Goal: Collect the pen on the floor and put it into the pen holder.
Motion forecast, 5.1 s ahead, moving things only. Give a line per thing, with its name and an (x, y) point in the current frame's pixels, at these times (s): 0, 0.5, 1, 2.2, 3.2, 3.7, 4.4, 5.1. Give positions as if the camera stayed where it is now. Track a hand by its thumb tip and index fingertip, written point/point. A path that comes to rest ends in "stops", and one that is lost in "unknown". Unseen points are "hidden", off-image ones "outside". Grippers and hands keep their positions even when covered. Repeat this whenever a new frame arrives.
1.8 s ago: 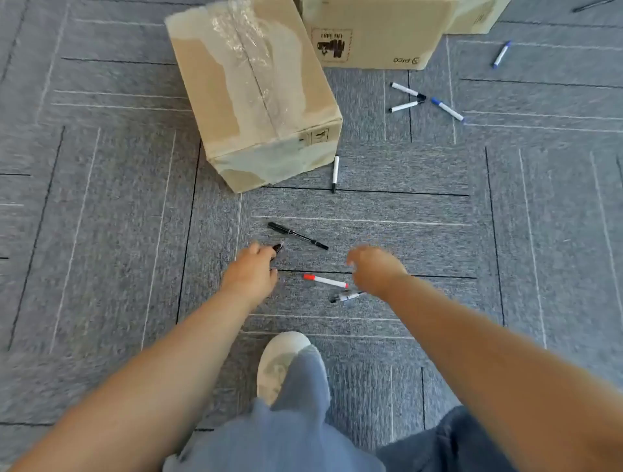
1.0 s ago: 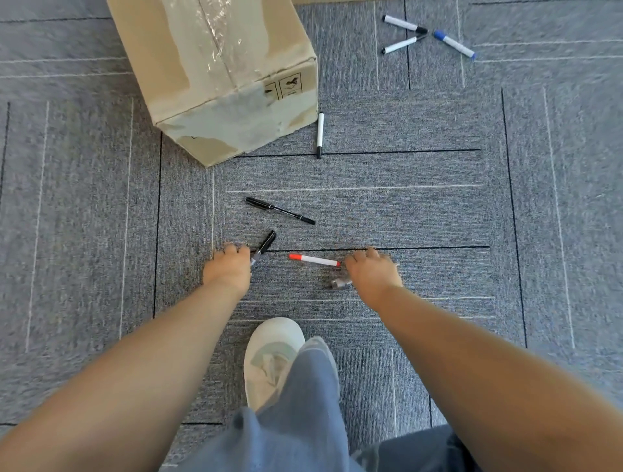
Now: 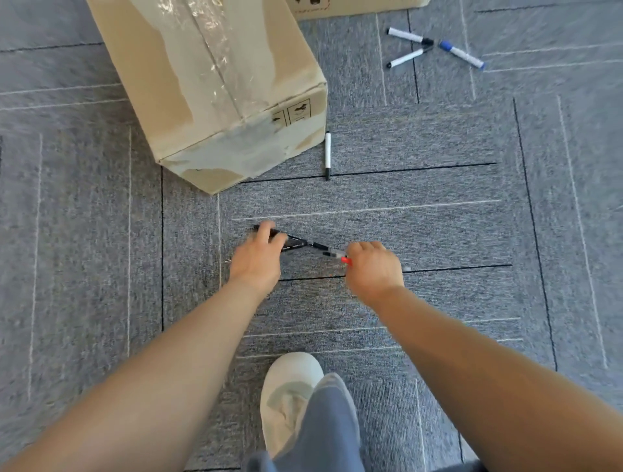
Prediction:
black marker: (291, 246) (308, 234) (327, 112) (373, 77) outside outside (445, 10) outside
slim black pen: (291, 237) (309, 228) (326, 132) (352, 115) (368, 36) (403, 38) (414, 35) (425, 32)
white marker with red cap: (347, 260) (345, 237) (387, 150) (396, 39) (410, 25) (437, 47) (452, 23) outside
clear pen with black tip: (334, 255) (335, 226) (371, 137) (378, 42) (396, 16) (429, 39) (443, 12) outside
white marker with blue cap: (462, 55) (462, 55) (462, 55) hidden hidden hidden hidden outside
left hand: (267, 253)/(280, 232) (289, 238)/(289, 230) (314, 148)/(306, 134) (342, 124)/(333, 123) (358, 57)/(352, 34) (402, 40)/(390, 40) (403, 53)/(401, 49) (412, 29)/(412, 26)
right hand: (351, 255)/(351, 253) (350, 234)/(351, 233) (403, 148)/(395, 147) (393, 37)/(397, 49) (417, 23)/(411, 25) (452, 50)/(446, 46) (451, 17)/(456, 26) outside

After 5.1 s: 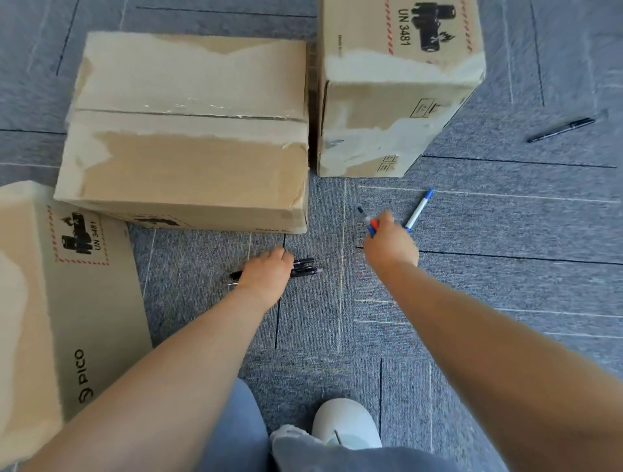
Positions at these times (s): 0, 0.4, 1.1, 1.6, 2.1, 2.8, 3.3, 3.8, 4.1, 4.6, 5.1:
black marker: (304, 272) (337, 244) (318, 268) (215, 408) hidden hidden hidden hidden outside (531, 102) (509, 96)
slim black pen: (302, 262) (334, 231) (315, 259) (206, 394) hidden hidden hidden hidden hidden hidden hidden
white marker with red cap: (375, 225) (401, 203) (365, 271) (323, 458) hidden hidden hidden outside outside (559, 112) (541, 132)
clear pen with black tip: (365, 215) (395, 195) (357, 256) (313, 417) hidden hidden hidden outside outside (542, 114) (615, 34)
white marker with black cap: hidden hidden hidden (197, 436) (427, 246) hidden hidden outside outside (527, 124) (504, 117)
white marker with blue cap: (371, 230) (397, 209) (361, 277) outside hidden hidden hidden outside outside (561, 119) (540, 137)
white marker with blue cap: (419, 210) (425, 199) hidden hidden hidden hidden hidden hidden hidden hidden hidden
black pen: (562, 129) (562, 129) (562, 129) (562, 129) (562, 129) (562, 129) (562, 129) (562, 129) (562, 129) (534, 139) (516, 153)
left hand: (279, 268)/(286, 256) (326, 246)/(318, 233) (306, 277)/(299, 252) (203, 448)/(194, 382) unknown
right hand: (377, 233)/(380, 226) (411, 219)/(408, 203) (359, 282)/(362, 282) (304, 444)/outside unknown

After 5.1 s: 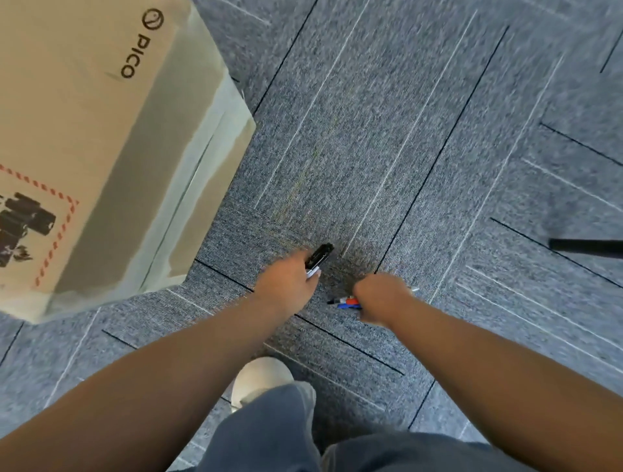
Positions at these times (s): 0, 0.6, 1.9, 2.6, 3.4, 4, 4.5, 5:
black marker: (318, 257) (164, 314) hidden hidden hidden hidden hidden hidden
white marker with red cap: (352, 302) (366, 374) hidden hidden hidden hidden hidden hidden
clear pen with black tip: (334, 297) (301, 316) hidden hidden hidden hidden hidden hidden
white marker with black cap: (312, 272) (165, 374) hidden hidden hidden hidden hidden hidden
white marker with blue cap: (347, 307) (329, 370) hidden hidden hidden hidden hidden hidden
black pen: (337, 302) (317, 276) hidden hidden hidden hidden hidden hidden
left hand: (318, 265)/(309, 254) (184, 356)/(182, 342) unknown
right hand: (364, 307)/(365, 305) (335, 400)/(347, 347) unknown

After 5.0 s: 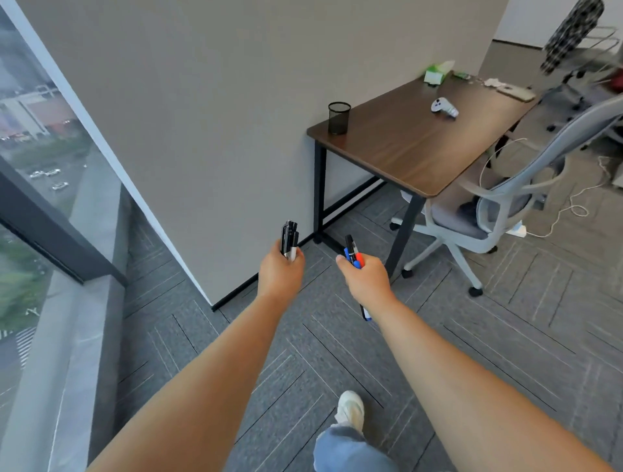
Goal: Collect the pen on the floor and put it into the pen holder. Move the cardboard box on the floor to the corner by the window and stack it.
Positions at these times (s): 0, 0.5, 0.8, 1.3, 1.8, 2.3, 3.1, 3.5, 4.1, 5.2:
black marker: (288, 237) (320, 140) (322, 115) (311, 78) (321, 65) (325, 69) (335, 99) hidden hidden hidden
white marker with red cap: (360, 259) (374, 154) (370, 128) (350, 101) (360, 72) hidden hidden hidden hidden hidden
white marker with black cap: (293, 251) (324, 149) (325, 123) (314, 85) (323, 71) (328, 72) hidden hidden hidden hidden
white marker with blue cap: (352, 259) (368, 155) (365, 129) (346, 101) (356, 70) (353, 83) hidden hidden hidden hidden
black pen: (350, 247) (366, 147) (364, 121) (347, 95) (360, 66) (357, 81) hidden hidden hidden hidden
left hand: (297, 248)/(297, 251) (327, 149)/(328, 151) (328, 123)/(329, 123) (319, 83)/(316, 87) (328, 68)/(327, 72) (332, 65)/(329, 72) (342, 93)/(339, 97) (339, 92)/(337, 89) (377, 102)/(378, 101) outside
right hand: (339, 255)/(355, 273) (357, 157)/(371, 162) (354, 130)/(361, 135) (337, 100)/(337, 109) (350, 68)/(347, 73) (347, 80)/(342, 85) (359, 85)/(358, 96) (355, 97)/(358, 100) (391, 111)/(388, 111) outside

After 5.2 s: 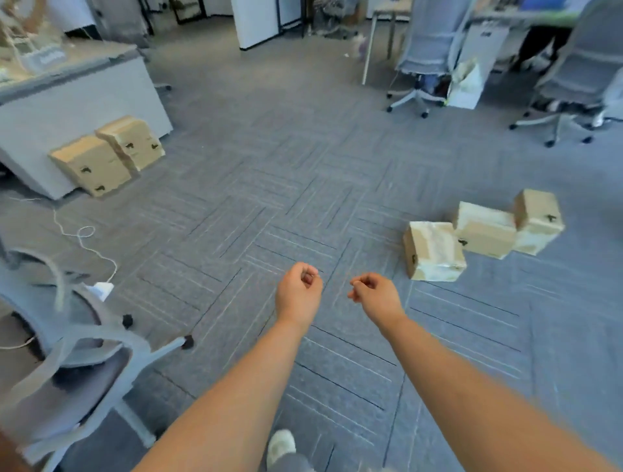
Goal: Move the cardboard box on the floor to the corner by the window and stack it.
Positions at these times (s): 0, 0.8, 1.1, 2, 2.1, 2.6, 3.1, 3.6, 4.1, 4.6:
taped cardboard box: (434, 251) (434, 251) (434, 251) (434, 251) (434, 251) (434, 251) (434, 249) (431, 250) (460, 221) (526, 186)
left hand: (315, 277)/(317, 276) (417, 174)/(420, 171) (421, 163)/(423, 161) (468, 159)/(471, 157) (469, 162)/(471, 160) (454, 190)/(454, 193) (432, 228)/(435, 222) (433, 229)/(432, 217) (464, 196)/(458, 184) (527, 152)/(521, 141)
right hand: (356, 283)/(351, 286) (442, 192)/(438, 192) (445, 179)/(442, 178) (479, 174)/(477, 172) (479, 178)/(476, 176) (461, 205)/(459, 203) (442, 248)/(445, 253) (441, 252)/(442, 251) (472, 218)/(476, 217) (538, 180)/(550, 185)

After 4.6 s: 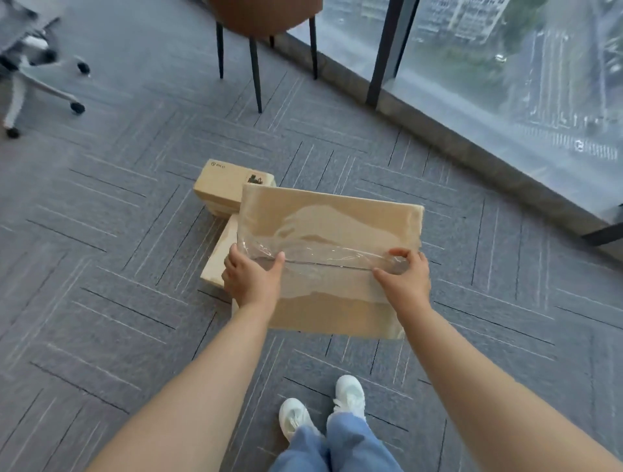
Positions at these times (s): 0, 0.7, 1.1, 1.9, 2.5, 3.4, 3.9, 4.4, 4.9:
taped cardboard box: (328, 261) (601, 178) outside outside outside outside outside outside outside
left hand: (280, 251)/(231, 243) (587, 136)/(523, 101) outside outside outside outside outside outside outside
right hand: (373, 267)/(386, 253) outside outside outside outside outside outside outside outside

